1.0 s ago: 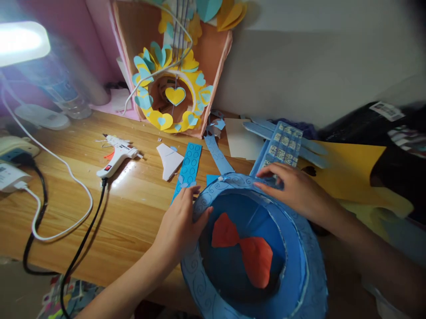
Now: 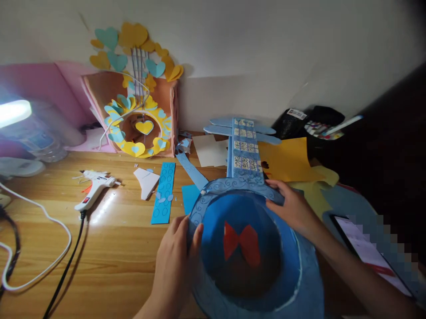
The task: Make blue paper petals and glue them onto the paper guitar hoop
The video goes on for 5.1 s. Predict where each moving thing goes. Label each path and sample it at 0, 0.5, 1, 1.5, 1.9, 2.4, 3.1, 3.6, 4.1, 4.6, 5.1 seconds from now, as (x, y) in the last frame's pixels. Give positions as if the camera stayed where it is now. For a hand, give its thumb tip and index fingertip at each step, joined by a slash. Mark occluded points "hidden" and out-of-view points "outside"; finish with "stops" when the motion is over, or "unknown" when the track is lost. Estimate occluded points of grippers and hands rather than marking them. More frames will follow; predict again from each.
blue paper guitar: (250, 222) (243, 218) (242, 209) stops
small light blue paper petal: (162, 200) (162, 200) (166, 198) (162, 197) (184, 211) (231, 242) (229, 241) (229, 239) (229, 236) (229, 231) (229, 232)
left hand: (200, 226)/(197, 223) (161, 210)/(163, 206) (168, 198)/(169, 195) (163, 199)/(167, 199) (217, 232)/(219, 236) (227, 247)/(232, 242) (222, 244)/(225, 252) (226, 239)/(224, 253) (226, 243)/(228, 244) (218, 243)/(228, 237) (220, 242)/(227, 235)
right hand: (265, 197)/(263, 181) (255, 190)/(250, 177) (251, 197)/(243, 178) (245, 206)/(231, 200) (213, 248)/(214, 242) (236, 253)/(236, 245) (233, 242)/(232, 242) (235, 240)/(225, 232) (234, 237)/(227, 232) (234, 233)/(228, 228) (233, 233)/(226, 230)

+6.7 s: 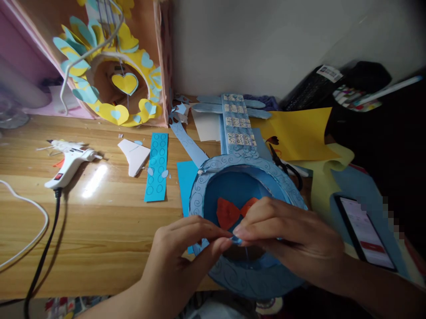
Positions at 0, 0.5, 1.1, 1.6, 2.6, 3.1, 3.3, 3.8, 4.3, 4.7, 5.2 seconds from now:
blue paper guitar: (246, 190) (246, 190) (246, 190) (246, 190) (250, 197) (258, 194) (255, 188) stops
small light blue paper petal: (236, 238) (231, 237) (227, 234) (227, 233) (275, 208) (292, 199) (225, 202) (215, 196) stops
left hand: (226, 240)/(232, 244) (222, 238)/(227, 247) (218, 236)/(220, 249) (218, 230)/(216, 241) (205, 226)/(210, 206) (206, 228)/(198, 199) (216, 231)/(201, 197) (217, 233)/(207, 203) stops
right hand: (248, 239)/(241, 241) (241, 230)/(237, 239) (239, 232)/(232, 238) (237, 235)/(232, 236) (312, 203)/(309, 204) (304, 203)/(302, 203) (236, 202)/(236, 205) (223, 197)/(223, 200) (221, 195)/(223, 199) (220, 195)/(222, 199) (221, 195)/(220, 196)

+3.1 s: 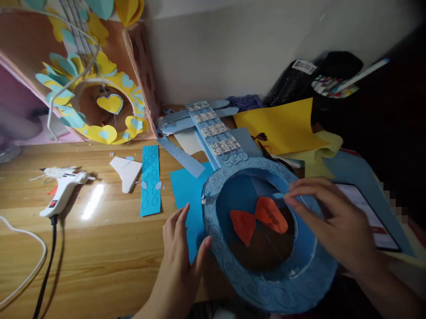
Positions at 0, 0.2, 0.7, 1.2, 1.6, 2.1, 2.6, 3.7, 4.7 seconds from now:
blue paper guitar: (250, 195) (244, 189) (239, 187) (241, 187) stops
small light blue paper petal: (279, 196) (216, 208) (208, 203) (207, 201) (206, 201) (206, 201) (205, 201) hidden hidden
left hand: (202, 236)/(191, 208) (213, 237)/(194, 206) (215, 240)/(201, 210) (215, 241)/(201, 210) (215, 240)/(201, 211) (215, 241)/(203, 210) (215, 241)/(202, 210) (151, 188)/(151, 182) (138, 187)/(140, 192)
right hand: (291, 199)/(289, 199) (226, 207)/(227, 210) (215, 202)/(215, 206) (213, 201)/(216, 205) (213, 201)/(214, 205) (213, 201)/(212, 202) (213, 199)/(212, 202) (234, 192)/(232, 192) (243, 196)/(240, 193)

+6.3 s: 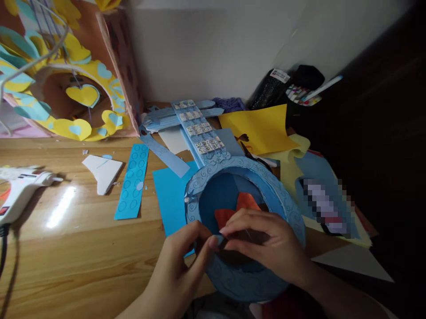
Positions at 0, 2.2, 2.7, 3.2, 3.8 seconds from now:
small light blue paper petal: (219, 239) hidden hidden (272, 233) (261, 246)
right hand: (226, 245)/(224, 237) (262, 235)/(258, 231) (269, 234)/(260, 229) (266, 238)/(267, 239) (263, 245)/(261, 248)

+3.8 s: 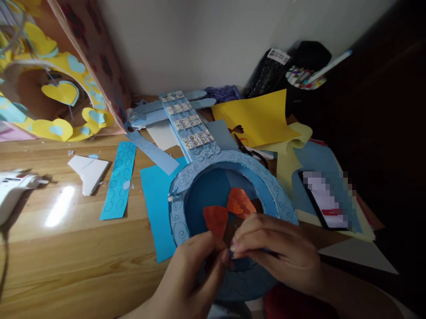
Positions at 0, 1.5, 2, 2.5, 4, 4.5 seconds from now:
small light blue paper petal: (231, 253) hidden (206, 258) (203, 261) (194, 255) (198, 255)
left hand: (227, 251)/(226, 271) (209, 282)/(194, 307) (200, 255)/(196, 286) (196, 255)/(194, 278) (203, 264)/(200, 259) (199, 263)/(205, 263)
right hand: (239, 249)/(236, 254) (227, 275)/(220, 277) (216, 259)/(212, 262) (210, 259)/(205, 263) (204, 253)/(188, 252) (205, 259)/(192, 253)

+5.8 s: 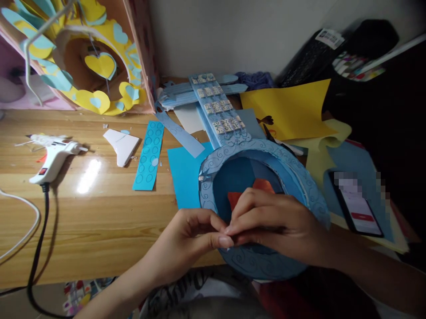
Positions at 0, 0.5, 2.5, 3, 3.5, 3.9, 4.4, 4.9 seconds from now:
blue paper guitar: (248, 172) (248, 172) (246, 174) (245, 156) (193, 121) (188, 131) (186, 129) (188, 127)
small light blue paper petal: hidden hidden hidden hidden hidden (251, 217) (241, 217) (241, 223)
left hand: (239, 238)/(231, 247) (239, 244)/(232, 245) (222, 119)/(223, 125) (228, 81)/(225, 97) (123, 124)/(113, 138) (110, 134)/(95, 137) (111, 143)/(83, 143) (120, 140)/(92, 138)

